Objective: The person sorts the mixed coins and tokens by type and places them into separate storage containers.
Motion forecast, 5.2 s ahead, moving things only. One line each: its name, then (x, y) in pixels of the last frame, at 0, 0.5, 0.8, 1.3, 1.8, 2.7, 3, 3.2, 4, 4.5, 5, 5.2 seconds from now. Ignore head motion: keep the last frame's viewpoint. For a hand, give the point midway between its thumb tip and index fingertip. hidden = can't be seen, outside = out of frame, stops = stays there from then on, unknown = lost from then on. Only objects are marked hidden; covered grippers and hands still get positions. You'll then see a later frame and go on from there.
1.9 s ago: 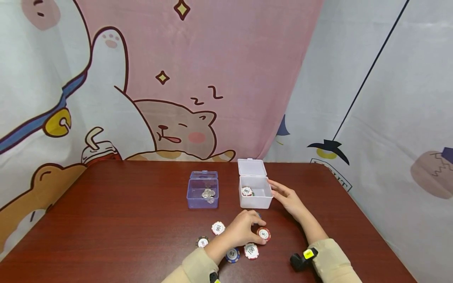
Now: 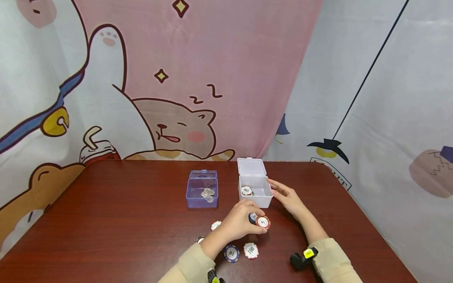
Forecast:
red poker chip: (263, 222) (257, 208) (252, 194) (249, 183) (248, 183) (247, 188) stops
left hand: (271, 224) (265, 210) (260, 196) (257, 185) (256, 182) (255, 183) (256, 183) (257, 185) (263, 214) (263, 237) (260, 253) (259, 255)

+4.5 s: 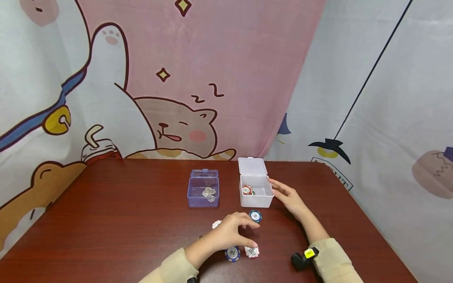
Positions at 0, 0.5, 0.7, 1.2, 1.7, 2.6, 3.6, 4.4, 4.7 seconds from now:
white poker chip: (252, 251) (252, 251) (252, 251) (251, 252) (251, 253) (250, 233) (247, 198) (249, 184) (249, 181)
left hand: (264, 237) (261, 253) (260, 254) (259, 256) (258, 258) (258, 236) (255, 199) (257, 185) (256, 181)

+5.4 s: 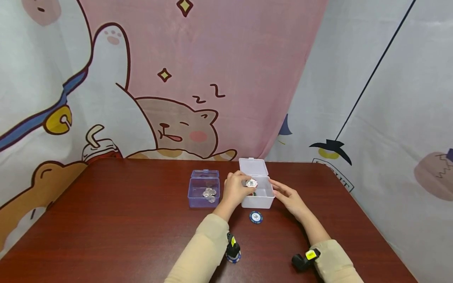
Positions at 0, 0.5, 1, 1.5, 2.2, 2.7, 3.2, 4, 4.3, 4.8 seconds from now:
left hand: (258, 183) (258, 185) (259, 181) (263, 187) (264, 210) (265, 219) (264, 220) (265, 224) (265, 226) (264, 222)

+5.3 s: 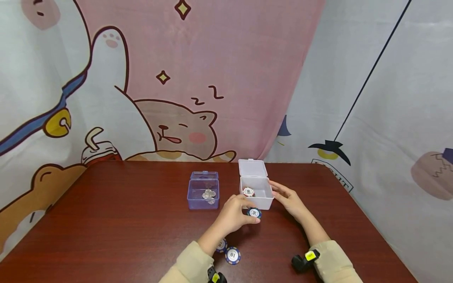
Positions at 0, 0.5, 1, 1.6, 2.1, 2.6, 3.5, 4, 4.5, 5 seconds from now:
blue poker chip: (255, 213) (255, 199) (253, 186) (249, 184) (249, 185) (248, 187) (247, 192) stops
left hand: (263, 215) (264, 201) (261, 186) (258, 184) (257, 184) (257, 183) (254, 190) (248, 199) (238, 206) (228, 216)

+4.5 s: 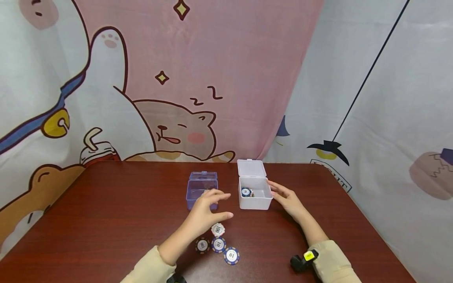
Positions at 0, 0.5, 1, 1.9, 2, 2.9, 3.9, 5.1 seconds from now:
dark brown poker chip: (202, 245) (202, 245) (202, 245) (203, 245) (203, 245) (203, 245) (219, 224) (243, 193)
left hand: (237, 206) (227, 216) (217, 227) (212, 248) (211, 248) (212, 249) (228, 225) (251, 194)

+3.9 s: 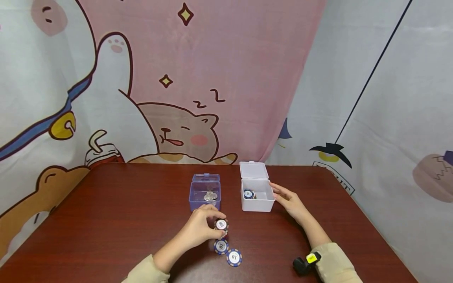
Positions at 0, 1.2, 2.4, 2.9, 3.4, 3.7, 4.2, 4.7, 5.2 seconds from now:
dark brown poker chip: (222, 225) (245, 194) (250, 187) (250, 188) (250, 194) stops
left hand: (230, 227) (254, 196) (259, 187) (259, 187) (258, 186) (256, 186) (250, 199) (242, 212) (232, 221)

